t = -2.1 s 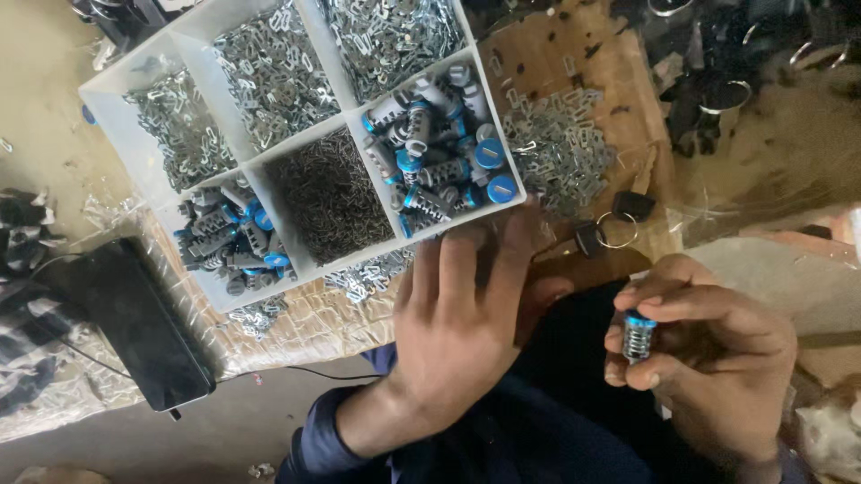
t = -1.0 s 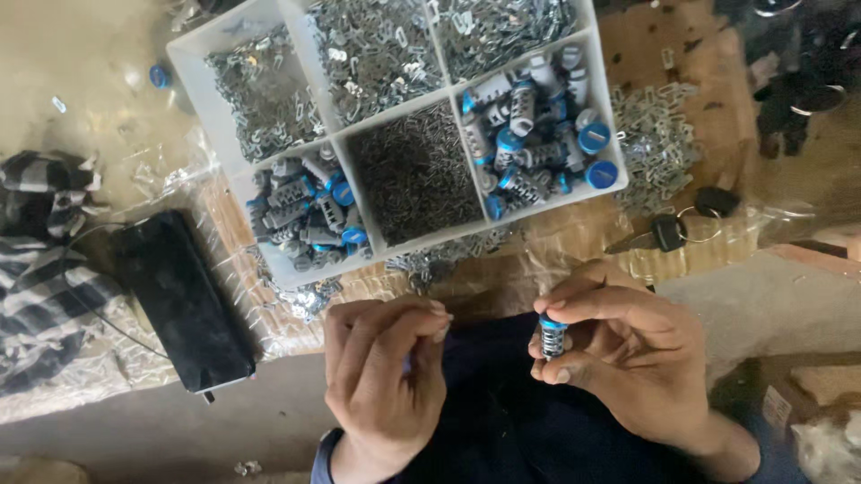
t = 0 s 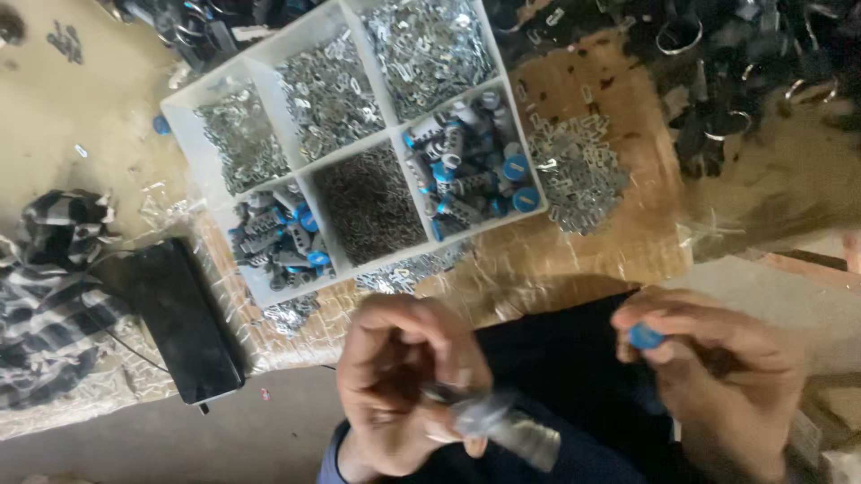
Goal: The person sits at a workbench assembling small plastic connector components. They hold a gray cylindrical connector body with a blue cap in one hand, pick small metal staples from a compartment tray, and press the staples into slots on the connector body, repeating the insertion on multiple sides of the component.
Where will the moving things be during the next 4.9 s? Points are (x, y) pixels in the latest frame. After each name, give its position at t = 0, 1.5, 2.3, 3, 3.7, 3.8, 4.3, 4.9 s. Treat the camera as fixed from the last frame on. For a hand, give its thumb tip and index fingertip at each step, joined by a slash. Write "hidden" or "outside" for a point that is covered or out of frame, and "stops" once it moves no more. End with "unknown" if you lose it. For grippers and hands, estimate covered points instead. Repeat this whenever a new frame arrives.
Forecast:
gray lock cylinder with blue cap: (643, 339) (410, 361) hidden hidden hidden hidden hidden hidden
pair of black-headed keys on a ring: (487, 419) (325, 433) hidden hidden hidden hidden hidden hidden
gray lock cylinder with blue cap: hidden hidden hidden (405, 182) (420, 194) (421, 192) (410, 207) (418, 205)
left hand: (513, 403)/(487, 351) (405, 369)/(397, 345) (379, 214)/(376, 193) (372, 206)/(350, 194) (391, 217)/(371, 205) (394, 216)/(374, 204) (395, 219)/(373, 207) (381, 222)/(359, 203)
right hand: (650, 339)/(643, 319) (504, 400)/(483, 308) (562, 180)/(559, 149) (418, 204)/(398, 149) (434, 209)/(422, 157) (433, 209)/(422, 163) (424, 217)/(405, 187) (433, 207)/(421, 173)

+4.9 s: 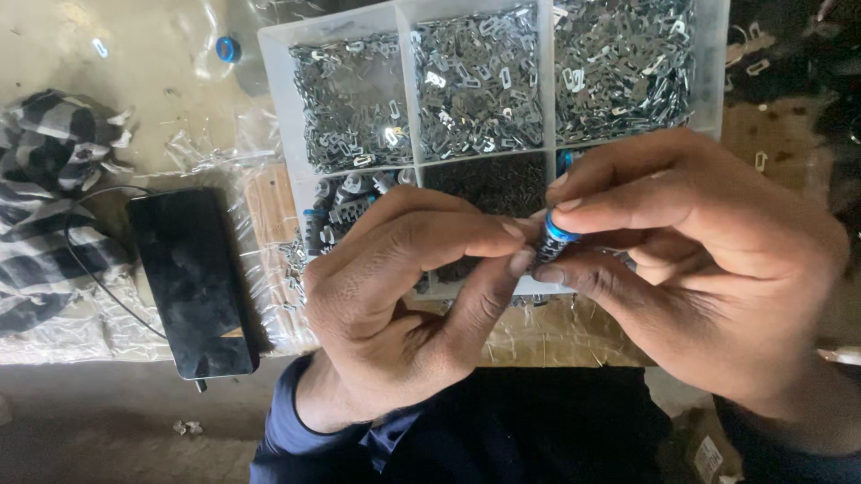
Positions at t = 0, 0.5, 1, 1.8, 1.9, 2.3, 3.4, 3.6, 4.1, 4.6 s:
gray lock cylinder with blue cap: (554, 239) (546, 237) (555, 238) (564, 225) (564, 225) (576, 210) (586, 209) (586, 210) (575, 219) (568, 237)
left hand: (516, 253)/(505, 229) (529, 254)/(512, 244) (516, 267)/(493, 259) (517, 246)/(496, 226) (517, 225)/(500, 211) (515, 231)/(523, 204) (516, 231)/(504, 207) (539, 223)/(511, 207) (531, 242)/(517, 226) (521, 252)/(501, 220)
right hand: (569, 245)/(574, 207) (559, 246)/(563, 211) (569, 246)/(578, 207) (571, 242)/(586, 181) (571, 242)/(586, 187) (572, 237)/(592, 171) (580, 241)/(612, 177) (574, 240)/(606, 172) (577, 251)/(601, 185) (570, 271)/(588, 211)

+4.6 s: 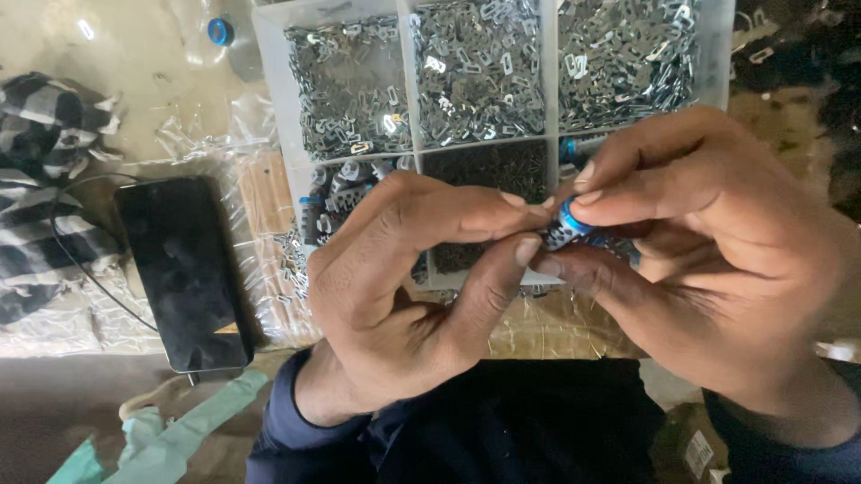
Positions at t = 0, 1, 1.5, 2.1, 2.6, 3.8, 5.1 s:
gray lock cylinder with blue cap: (568, 225) (544, 240) (574, 197) (589, 191) (574, 217) (571, 208) (795, 318)
left hand: (521, 239)/(501, 205) (526, 258)/(493, 246) (510, 217)/(530, 177) (505, 193)/(496, 180) (546, 239)/(532, 210) (529, 239)/(515, 216) (497, 374)/(495, 368)
right hand: (569, 260)/(588, 197) (543, 256)/(557, 228) (580, 219)/(592, 153) (590, 212)/(610, 156) (575, 239)/(595, 186) (581, 225)/(599, 161) (742, 344)/(819, 263)

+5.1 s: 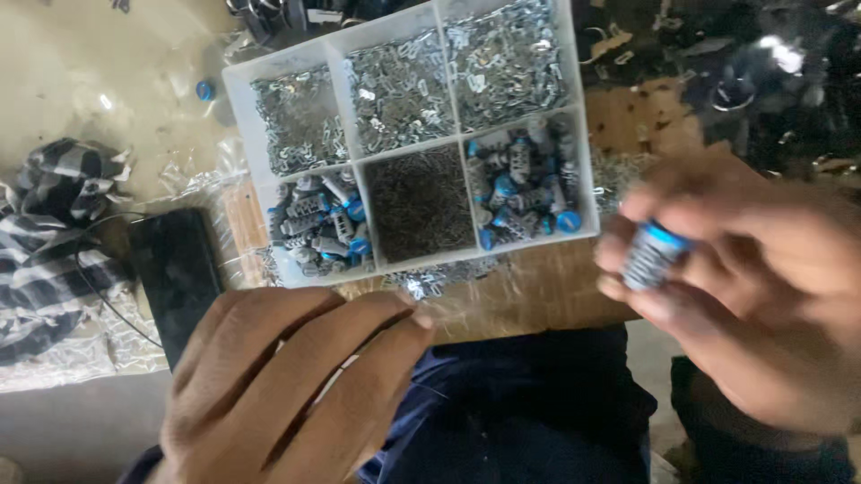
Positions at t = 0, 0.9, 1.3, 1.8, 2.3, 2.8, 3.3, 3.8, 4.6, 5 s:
gray lock cylinder with blue cap: (652, 257) (621, 364) (659, 360) (725, 253) (773, 296) (707, 328) (447, 415) (483, 401) (503, 391) (543, 386)
pair of black-headed keys on a ring: hidden hidden (499, 388) (671, 264) (666, 276) stops
right hand: (627, 289)/(651, 208) (609, 394)/(633, 361) (646, 387)/(678, 353) (710, 279)/(776, 242) (735, 306)/(798, 278) (673, 351)/(730, 311) (451, 447)/(441, 400) (483, 430)/(481, 384) (512, 425)/(505, 378) (542, 417)/(545, 360)

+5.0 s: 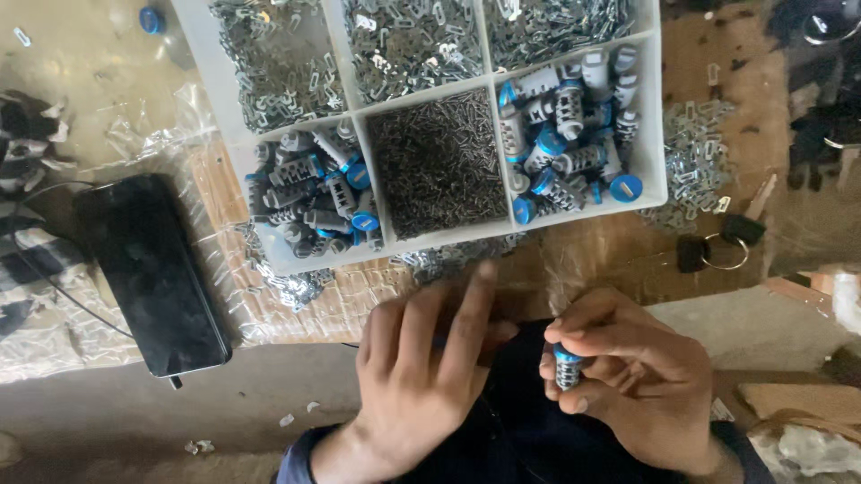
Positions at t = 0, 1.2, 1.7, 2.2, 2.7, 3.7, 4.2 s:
gray lock cylinder with blue cap: (566, 367) (513, 400) (523, 400) (567, 373) (556, 371) (549, 371) (500, 388)
left hand: (489, 332)/(482, 291) (492, 416)/(496, 391) (410, 334)/(354, 281) (450, 371)/(439, 367) (535, 411)/(546, 390) (537, 390)/(533, 379) (416, 340)/(384, 299)
right hand: (564, 399)/(570, 340) (522, 421)/(514, 384) (520, 425)/(521, 370) (566, 403)/(576, 342) (557, 399)/(556, 353) (548, 402)/(551, 351) (504, 409)/(494, 357)

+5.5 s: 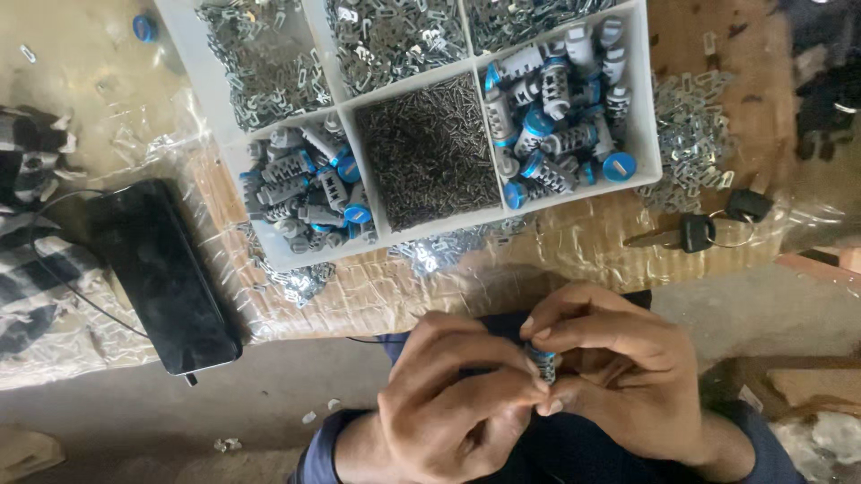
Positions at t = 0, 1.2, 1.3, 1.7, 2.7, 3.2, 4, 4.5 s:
gray lock cylinder with blue cap: (542, 364) (641, 364) (617, 352) (564, 354) (528, 362) hidden hidden hidden
pair of black-headed keys on a ring: (724, 225) (724, 225) (724, 225) (724, 225) (448, 394) hidden hidden hidden
gray lock cylinder with blue cap: hidden hidden hidden hidden hidden hidden (540, 108) outside
left hand: (527, 395)/(514, 396) (555, 324)/(572, 314) (542, 347)/(550, 341) (557, 395)/(566, 377) (501, 400)/(475, 379) (474, 477)/(451, 473) outside (492, 340)/(519, 313)
right hand: (551, 390)/(546, 334) (634, 398)/(648, 343) (611, 387)/(623, 325) (574, 383)/(570, 337) (548, 363)/(538, 337) (614, 259)/(633, 192) (579, 80)/(574, 76) (637, 22)/outside

